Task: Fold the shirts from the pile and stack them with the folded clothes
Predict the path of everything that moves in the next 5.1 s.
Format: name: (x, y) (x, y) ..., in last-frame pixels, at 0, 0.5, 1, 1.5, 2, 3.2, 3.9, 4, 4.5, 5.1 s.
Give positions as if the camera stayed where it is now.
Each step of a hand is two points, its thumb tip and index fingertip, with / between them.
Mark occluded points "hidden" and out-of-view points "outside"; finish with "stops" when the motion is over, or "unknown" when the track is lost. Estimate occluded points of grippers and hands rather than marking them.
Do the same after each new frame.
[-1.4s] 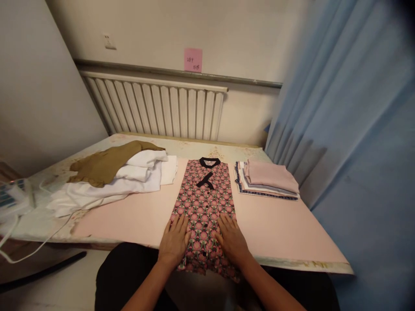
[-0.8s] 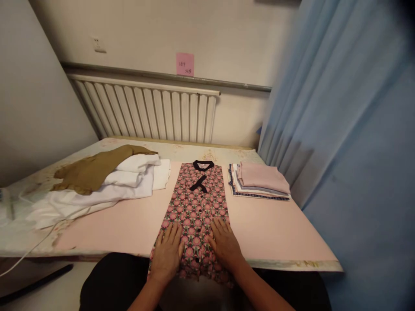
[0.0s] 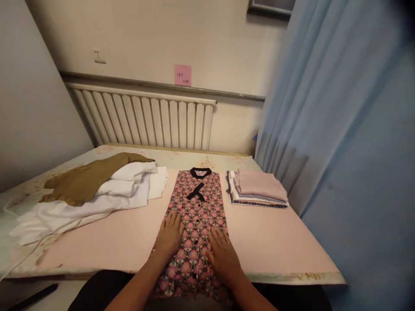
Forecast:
left hand: (182, 225)/(181, 215) (184, 208)/(180, 199) (184, 214)/(180, 204) (181, 226)/(179, 214) stops
right hand: (208, 251)/(207, 234) (208, 248)/(206, 234) (208, 249)/(207, 233) (208, 249)/(207, 234) (210, 241)/(207, 235) (205, 215)/(208, 205) (204, 229)/(207, 215) (204, 230)/(207, 217) (204, 232)/(206, 219) unknown

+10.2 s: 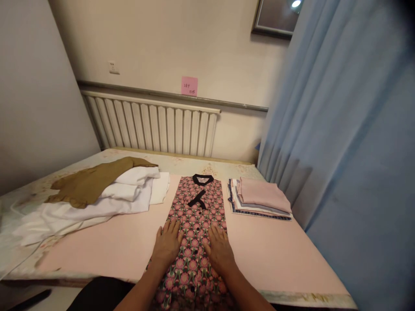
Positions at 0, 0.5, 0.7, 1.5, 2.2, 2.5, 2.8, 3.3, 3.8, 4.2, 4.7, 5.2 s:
pink floral shirt with black collar: (196, 235) (196, 235) (196, 235) (196, 235) (196, 235) (196, 235) (196, 235) (195, 243) (195, 243) (198, 244) (199, 225) (199, 226)
left hand: (181, 232)/(180, 222) (181, 233)/(180, 222) (181, 233)/(180, 223) (181, 233)/(180, 223) (181, 233)/(180, 222) (182, 237)/(181, 224) (175, 254)/(177, 239) (136, 285)/(159, 263) (145, 279)/(164, 258) (155, 293)/(166, 274) (172, 226)/(177, 232) (172, 252)/(174, 243)
right hand: (205, 242)/(208, 229) (206, 259)/(206, 239) (213, 284)/(208, 258) (240, 289)/(225, 271) (231, 290)/(221, 271) (226, 287)/(215, 272) (226, 289)/(215, 272) (225, 295)/(215, 274) (226, 287)/(216, 270) (233, 294)/(225, 275) (229, 230)/(228, 237) unknown

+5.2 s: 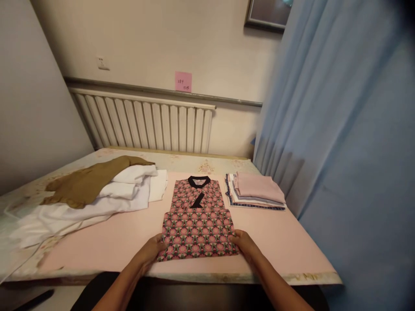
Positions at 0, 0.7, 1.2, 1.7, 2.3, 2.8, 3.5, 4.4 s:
left hand: (173, 245)/(175, 237) (165, 240)/(164, 228) (198, 244)/(198, 229) (192, 235)/(191, 221) (191, 232)/(189, 220) stops

